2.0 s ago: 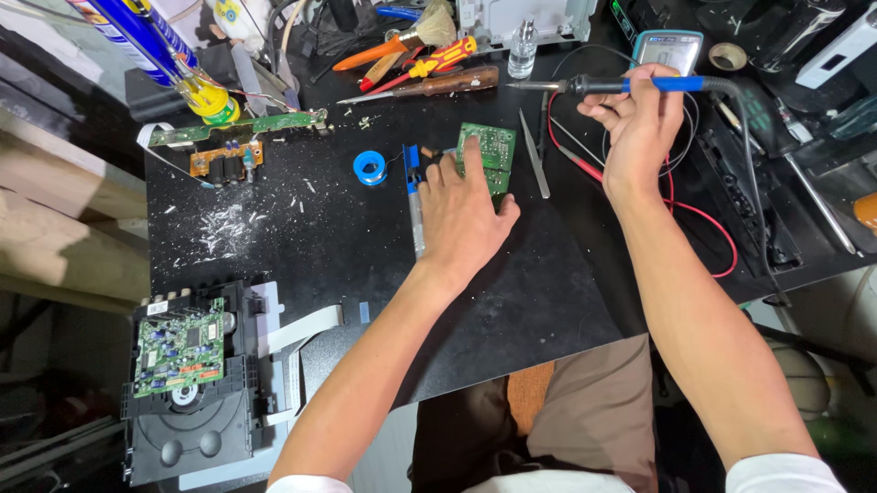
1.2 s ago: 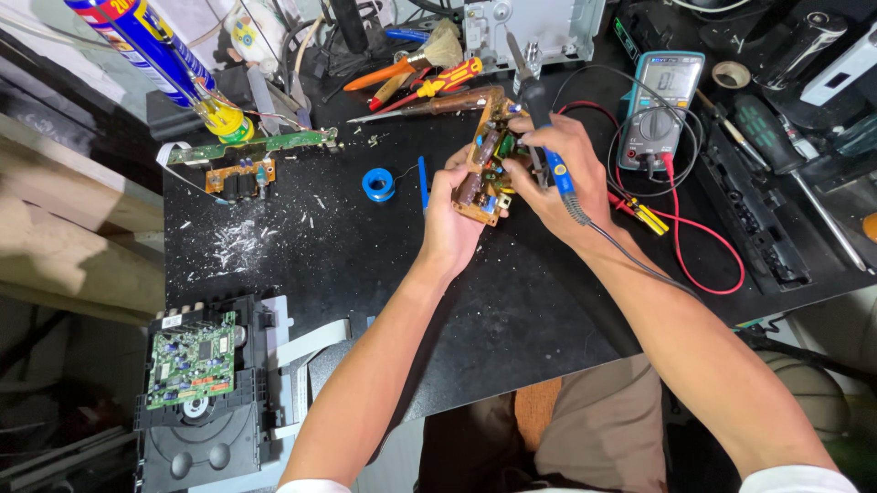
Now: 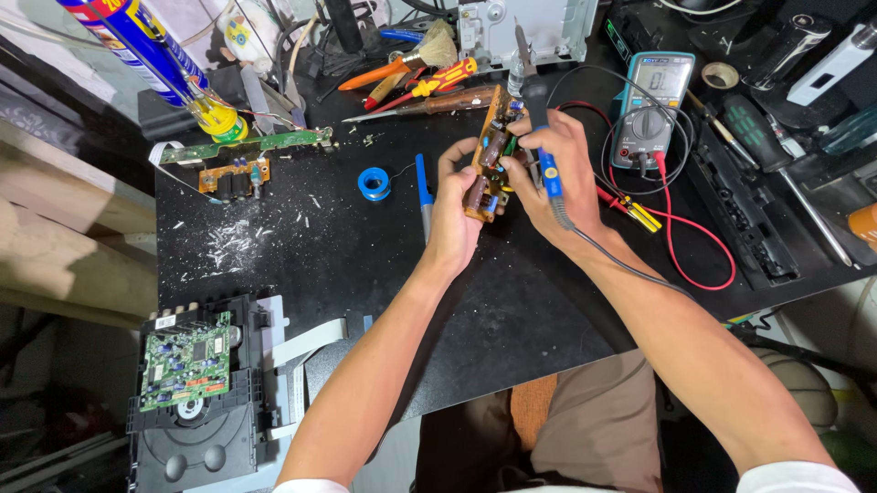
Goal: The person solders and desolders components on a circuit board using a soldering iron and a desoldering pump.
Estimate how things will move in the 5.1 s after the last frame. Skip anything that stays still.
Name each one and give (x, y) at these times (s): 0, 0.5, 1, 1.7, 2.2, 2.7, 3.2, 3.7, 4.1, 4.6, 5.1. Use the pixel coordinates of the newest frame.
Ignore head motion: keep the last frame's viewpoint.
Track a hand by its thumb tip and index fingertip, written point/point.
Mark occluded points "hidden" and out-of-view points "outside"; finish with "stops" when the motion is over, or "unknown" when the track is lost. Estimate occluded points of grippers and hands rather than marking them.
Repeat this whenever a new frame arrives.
green and brown circuit board: (492, 155) (516, 152) (519, 146) (490, 159) (473, 192) stops
blue-handled soldering iron: (543, 147) (609, 117) (616, 120) (590, 116) (569, 116) (599, 113) (589, 123) (582, 130) stops
blue solder wire spool: (374, 183) (374, 183) (374, 183) (374, 183) (374, 183) (373, 187) (384, 178) (416, 193) (419, 194) (423, 194) (426, 196)
left hand: (467, 172)/(477, 146) (523, 205)/(487, 140) (518, 200)/(495, 149) (502, 212)/(481, 169) (500, 213)/(466, 189) (389, 205)/(382, 163) (406, 181)/(404, 170) (444, 192)/(443, 183) (445, 192)/(445, 184) stops
right hand: (504, 164)/(527, 141) (565, 128)/(599, 112) (569, 131)/(605, 116) (573, 122)/(580, 95) (560, 129)/(562, 93) (600, 109)/(594, 105) (585, 120)/(581, 117) (575, 123)/(573, 122) stops

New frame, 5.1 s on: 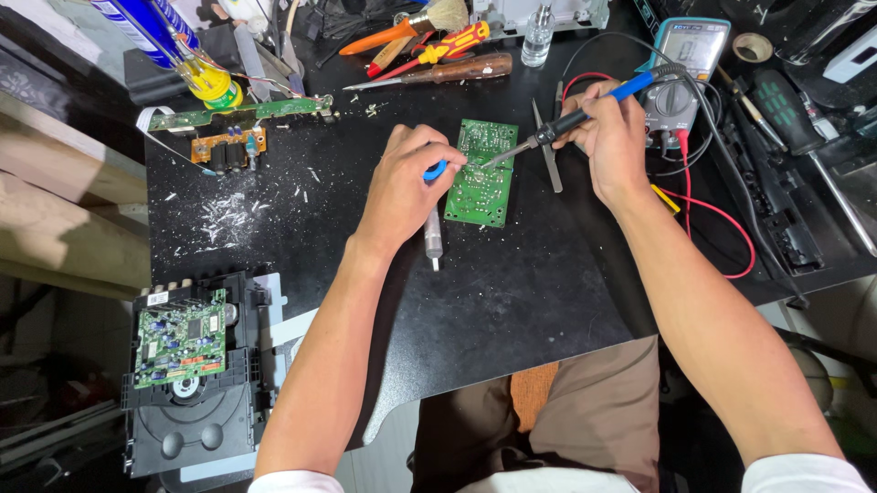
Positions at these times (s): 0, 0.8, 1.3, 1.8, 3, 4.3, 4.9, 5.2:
blue solder wire spool: (434, 171) (433, 170) (382, 152) (385, 164) hidden (371, 172) stops
blue and silver desoldering pump: (432, 218) (432, 218) (432, 218) (432, 218) (400, 123) (423, 136) (412, 135) (282, 134)
left hand: (460, 169)/(460, 161) (458, 167)/(459, 158) (399, 147)/(399, 137) (398, 141)/(392, 132) (380, 110)/(395, 89) (414, 127)/(405, 107) (410, 123)/(402, 99) (220, 127)/(301, 109)
right hand: (593, 102)/(588, 99) (594, 101)/(588, 100) (594, 100)/(588, 100) (592, 100)/(590, 101) (590, 95)/(587, 98) (590, 95)/(585, 97) (603, 90)/(596, 94) (612, 90)/(607, 84)

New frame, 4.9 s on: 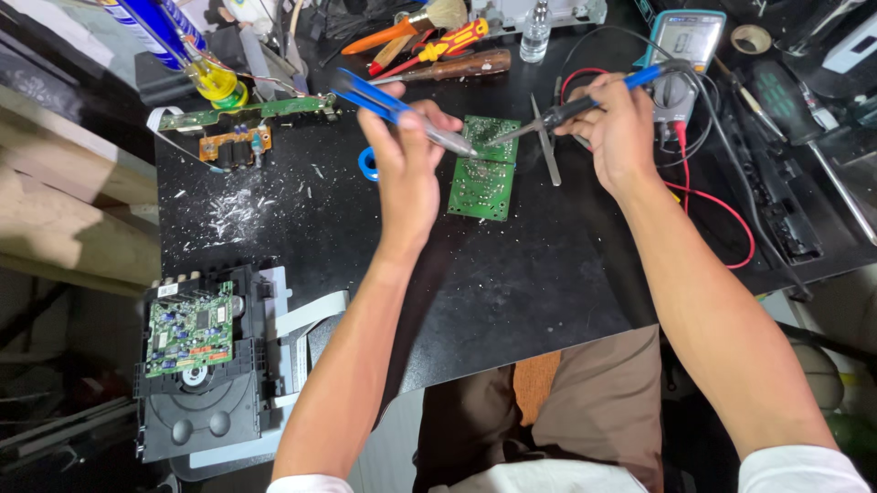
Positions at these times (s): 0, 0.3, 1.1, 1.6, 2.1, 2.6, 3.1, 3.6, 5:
green and brown circuit board: (485, 168) (485, 168) (485, 168) (485, 168) (485, 168) (485, 168) (485, 168) (485, 168) (460, 133)
blue-handled soldering iron: (610, 92) (611, 92) (609, 95) (610, 96) (615, 77) (554, 102) (583, 89) (567, 105) (512, 101)
blue and silver desoldering pump: (407, 119) (295, 116) (234, 131) (248, 130) (269, 116) (317, 141) (300, 156) (345, 144) (322, 186)
left hand: (410, 116)/(403, 93) (225, 120)/(304, 103) (181, 116)/(239, 130) (210, 115)/(250, 126) (259, 111)/(271, 87) (304, 123)/(316, 107) (273, 121)/(303, 118) (347, 150)/(322, 141) (428, 139)/(456, 112)
right hand: (603, 85)/(595, 89) (611, 85)/(607, 79) (613, 89)/(608, 84) (613, 89)/(607, 84) (624, 68)/(605, 71) (530, 115)/(535, 92) (550, 100)/(562, 76) (530, 131)/(544, 86) (468, 140)/(487, 90)

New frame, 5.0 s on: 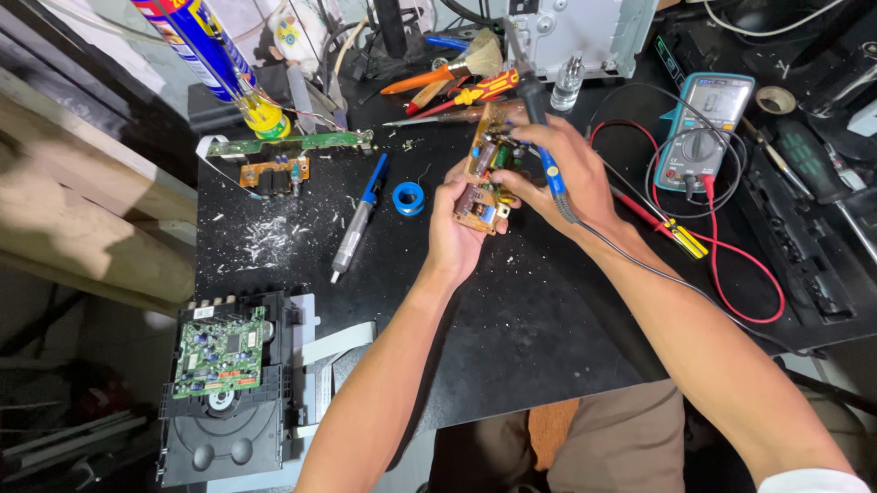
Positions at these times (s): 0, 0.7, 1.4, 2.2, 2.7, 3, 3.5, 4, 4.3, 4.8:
green and brown circuit board: (486, 170) (489, 168) (500, 165) (490, 168) (461, 157) (500, 172) (495, 185) stops
blue-handled soldering iron: (541, 144) (550, 135) (548, 145) (531, 148) (538, 139) (559, 130) (553, 134) stops
left hand: (457, 175)/(484, 151) (461, 175)/(485, 153) (511, 195)/(464, 146) (482, 183)/(476, 153) (503, 186)/(425, 139) (513, 194)/(468, 148) (493, 179)/(462, 159) stops
right hand: (497, 178)/(519, 134) (507, 174)/(533, 127) (509, 191)/(539, 140) (481, 241)/(511, 132) (504, 191)/(528, 134) (526, 162)/(554, 126) (521, 168)/(549, 131) stops

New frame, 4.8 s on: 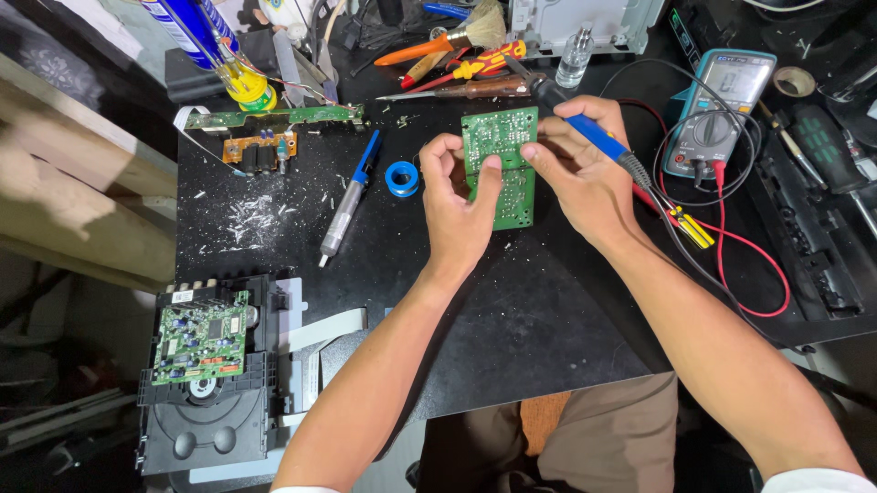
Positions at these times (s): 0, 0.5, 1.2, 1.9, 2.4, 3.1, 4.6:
green and brown circuit board: (500, 167) (501, 165) (505, 162) (502, 207) (495, 172) stops
blue-handled soldering iron: (566, 114) (576, 111) (582, 108) (614, 90) (626, 112) (627, 114) (640, 112)
left hand: (496, 161)/(464, 140) (489, 160)/(467, 143) (493, 161)/(470, 142) (486, 185)/(467, 179) (474, 164)/(457, 151) stops
right hand: (529, 153)/(564, 111) (525, 151)/(569, 104) (530, 147)/(573, 103) (611, 91)/(605, 71) (628, 97)/(605, 111) (630, 98)/(614, 111) (644, 94)/(626, 110)

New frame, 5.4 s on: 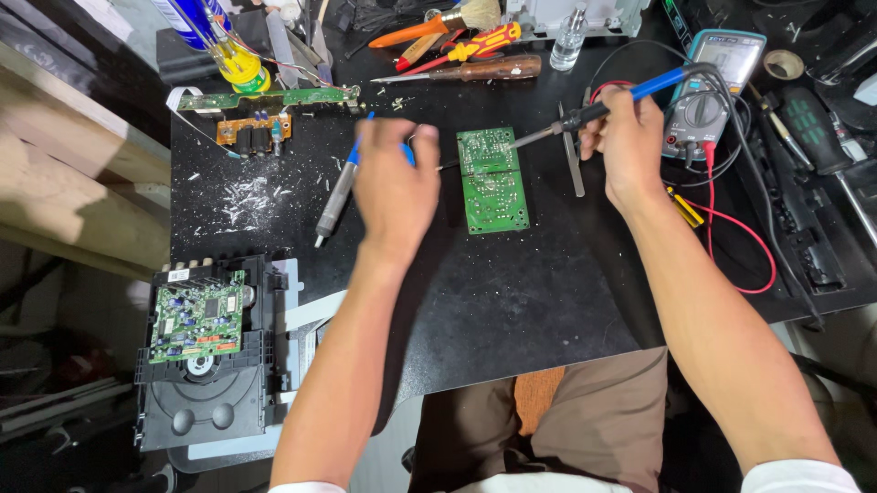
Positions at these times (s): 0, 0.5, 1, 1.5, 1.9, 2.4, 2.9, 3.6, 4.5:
blue-handled soldering iron: (617, 100) (609, 104) (606, 104) (603, 103) (602, 104) stops
blue solder wire spool: (406, 156) (406, 156) (406, 156) (406, 156) (406, 156) (406, 156) (401, 161) (441, 159) (447, 160)
blue and silver desoldering pump: (344, 179) (356, 149) (357, 145) (361, 110) (365, 157) (373, 147) (368, 187) stops
left hand: (429, 132)/(411, 131) (368, 157)/(347, 144) (368, 154)/(347, 142) (337, 97)/(360, 77) (374, 119)/(365, 130) (381, 141)/(352, 136) (413, 173)/(406, 140) (453, 161)/(459, 144) (462, 158)/(461, 143)
right hand: (610, 91)/(603, 102) (602, 94)/(592, 103) (598, 94)/(589, 106) (593, 92)/(588, 107) (593, 92)/(587, 111) (591, 94)/(585, 108) stops

